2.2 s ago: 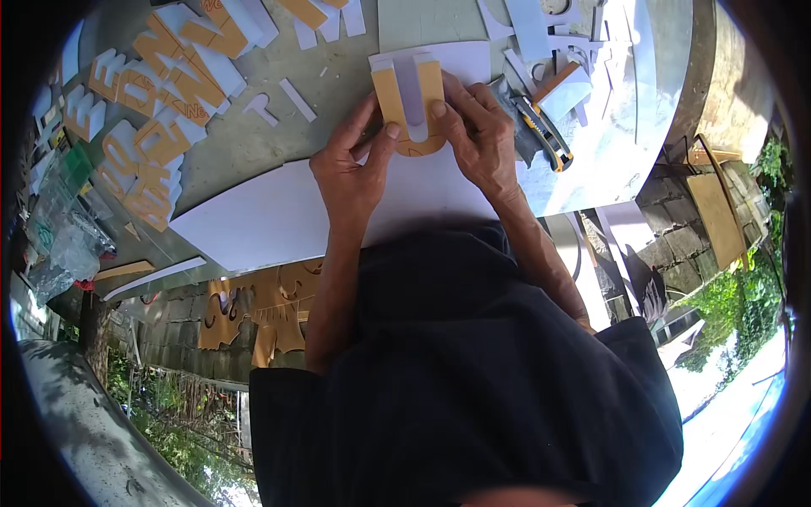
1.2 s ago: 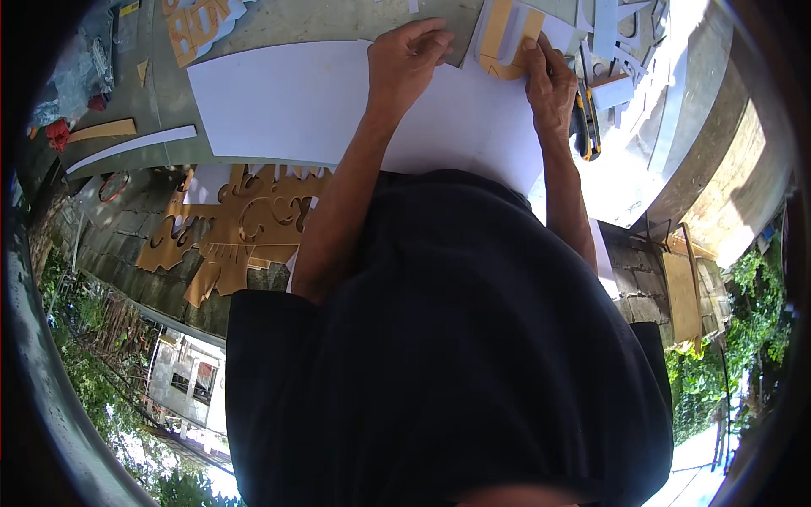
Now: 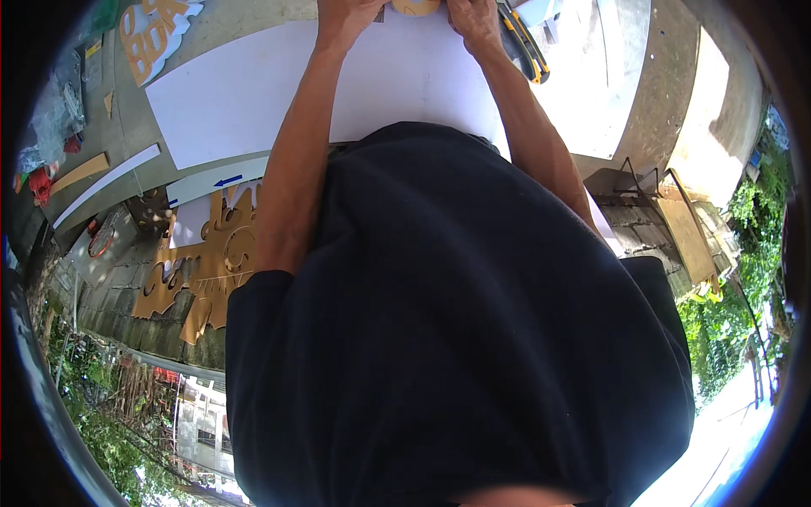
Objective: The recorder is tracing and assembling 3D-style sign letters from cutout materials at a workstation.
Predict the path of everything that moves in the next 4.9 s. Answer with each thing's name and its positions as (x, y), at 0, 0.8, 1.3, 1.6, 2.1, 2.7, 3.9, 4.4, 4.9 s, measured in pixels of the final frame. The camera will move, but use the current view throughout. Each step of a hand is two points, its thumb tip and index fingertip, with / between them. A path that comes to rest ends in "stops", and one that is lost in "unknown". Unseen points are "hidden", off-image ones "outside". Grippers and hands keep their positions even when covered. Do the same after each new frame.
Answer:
tan and white 3D letter U: (414, 5) outside outside outside outside outside outside stops
left hand: outside outside outside outside (428, 24)/outside (439, 19)/outside (448, 18)/outside stops

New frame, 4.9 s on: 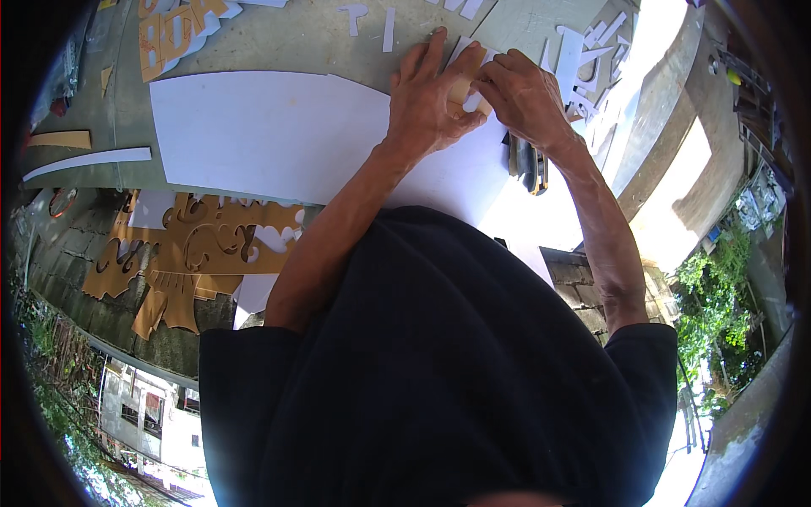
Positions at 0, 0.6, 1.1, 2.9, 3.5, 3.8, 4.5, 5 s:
tan and white 3D letter U: (465, 89) (480, 84) (470, 82) (492, 86) (499, 80) (494, 77) (490, 77) (498, 77)
short orange pencil: hidden (517, 37) hidden (512, 94) (519, 63) (503, 58) (478, 43) (557, 129)
left hand: (482, 119)/(479, 50) (480, 119)/(477, 49) (480, 120)/(474, 49) (466, 118)/(462, 46) (464, 125)/(458, 50) (462, 126)/(456, 52) (464, 126)/(457, 55) (467, 109)/(435, 42)
right hand: (477, 87)/(483, 80) (518, 32)/(525, 29) (481, 88)/(486, 84) (522, 106)/(518, 102) (547, 66)/(529, 70) (526, 57)/(515, 60) (497, 41)/(492, 42) (574, 90)/(553, 89)

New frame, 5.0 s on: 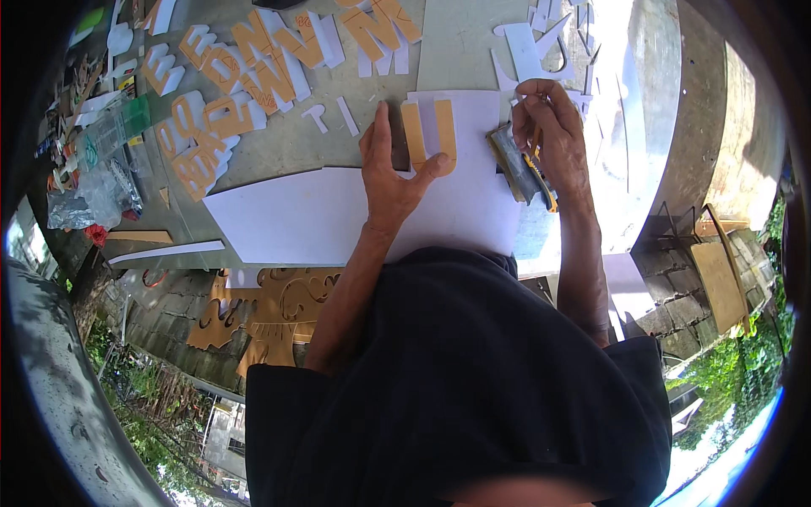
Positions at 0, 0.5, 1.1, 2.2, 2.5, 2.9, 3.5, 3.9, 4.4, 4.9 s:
tan and white 3D letter U: (428, 134) (339, 178) (292, 175) (264, 215) (264, 223) stops
tan and white 3D letter I: (563, 131) (563, 131) (563, 131) (563, 131) (563, 131) (563, 131) (563, 131) (578, 118) (464, 106) (454, 111)
dark gray sanding block: (512, 162) (512, 162) (527, 152) stops
left hand: (443, 158)/(391, 108) (324, 167)/(303, 149) (286, 152)/(259, 134) (274, 188)/(252, 180) (253, 203)/(238, 199) (345, 189)/(335, 170) (382, 175)/(379, 150) (378, 174)/(369, 152) (434, 125)/(428, 102) (453, 110)/(444, 92)
right hand: (533, 95)/(516, 102) (481, 202)/(480, 197) (529, 167)/(530, 150) (503, 113)/(501, 100) (476, 157)/(478, 151) (519, 182)/(522, 177) (571, 126)/(589, 130) (570, 110)/(598, 102) (444, 115)/(468, 94) (461, 114)/(470, 100)

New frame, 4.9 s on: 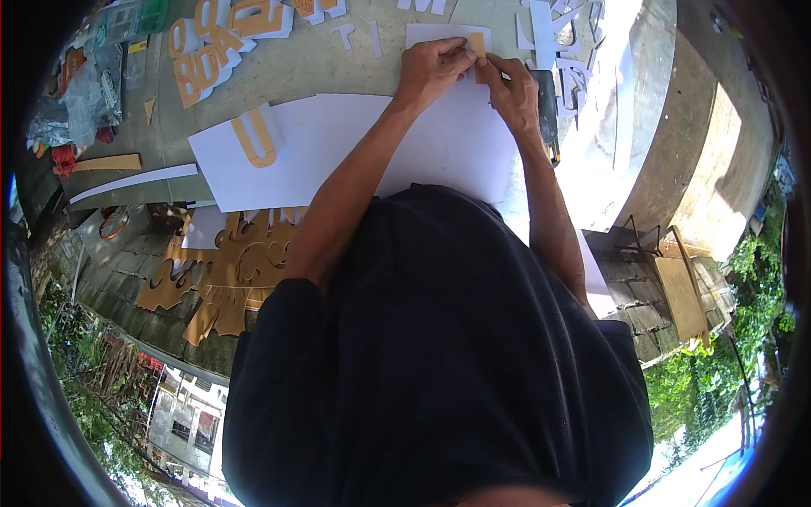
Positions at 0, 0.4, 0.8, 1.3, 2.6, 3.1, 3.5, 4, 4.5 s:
tan and white 3D letter I: (476, 55) (479, 60) (476, 61) (477, 65) (477, 71) (475, 71) (471, 68) stops
short orange pencil: hidden (510, 113) (523, 90) (519, 50) (481, 36) (504, 43) (490, 49) (488, 89) (487, 82)
left hand: (472, 57)/(464, 44) (484, 68)/(464, 48) (483, 69)/(464, 49) (482, 71)/(465, 51) (479, 77)/(467, 58) (478, 75)/(465, 56) (476, 72)/(459, 51) stops
right hand: (479, 61)/(485, 56) (507, 74)/(501, 65) (526, 62)/(517, 55) (524, 47)/(525, 42) (496, 27)/(492, 33) (521, 48)/(513, 46) (502, 67)/(501, 56) (501, 111)/(497, 92) (502, 104)/(496, 87)

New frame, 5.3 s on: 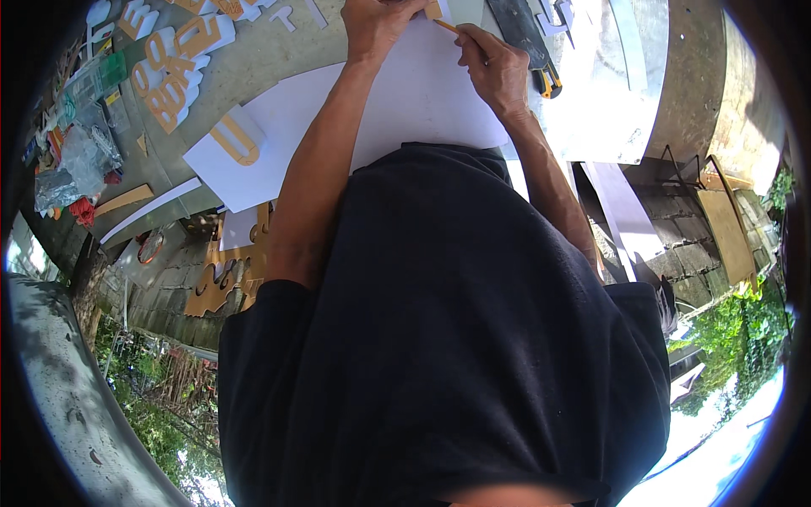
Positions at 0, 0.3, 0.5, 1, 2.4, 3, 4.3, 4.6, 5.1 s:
tan and white 3D letter I: (432, 9) (433, 7) (434, 7) (432, 4) outside outside outside outside outside
short orange pencil: (447, 27) (445, 27) (446, 26) (449, 27) (479, 3) hidden outside outside (423, 1)
left hand: outside outside outside outside outside outside (452, 25)/(443, 1) (460, 25)/outside (474, 40)/(464, 20)
right hand: (464, 37)/(459, 28) (461, 40)/(458, 29) (461, 36)/(458, 26) (464, 41)/(462, 30) (499, 21)/(487, 7) outside outside outside outside

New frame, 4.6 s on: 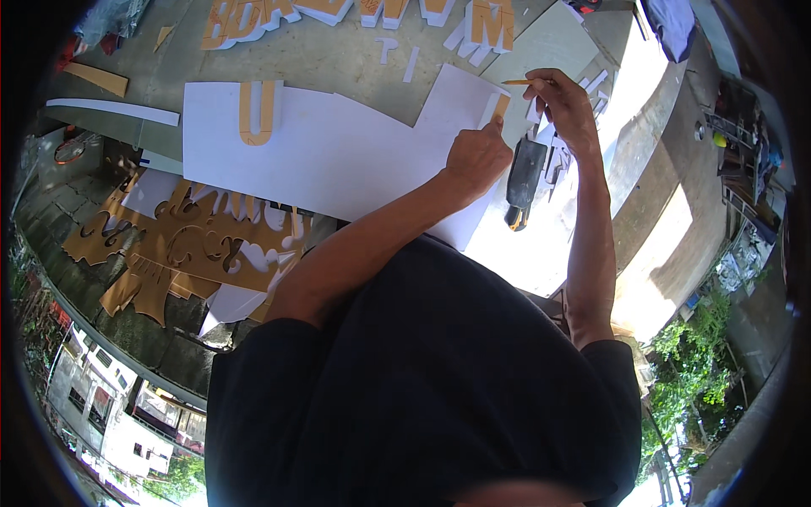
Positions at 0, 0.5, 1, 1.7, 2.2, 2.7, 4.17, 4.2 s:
tan and white 3D letter I: (498, 110) (497, 126) (494, 127) (496, 126) (499, 116) (497, 117) (484, 123) (484, 124)
short orange pencil: (518, 82) (482, 117) (481, 116) (486, 112) (495, 94) (502, 88) (501, 97) (501, 98)
left hand: (489, 149)/(496, 120) (489, 165)/(493, 147) (489, 167)/(492, 147) (488, 163)/(492, 141) (488, 163)/(494, 127) (485, 161)/(494, 125) (474, 167)/(485, 128) (474, 167)/(485, 128)
right hand: (534, 83)/(526, 78) (479, 107)/(485, 101) (478, 103)/(485, 99) (484, 100)/(490, 96) (501, 80)/(506, 80) (513, 73)/(512, 74) (518, 100)/(515, 94) (518, 100)/(515, 95)

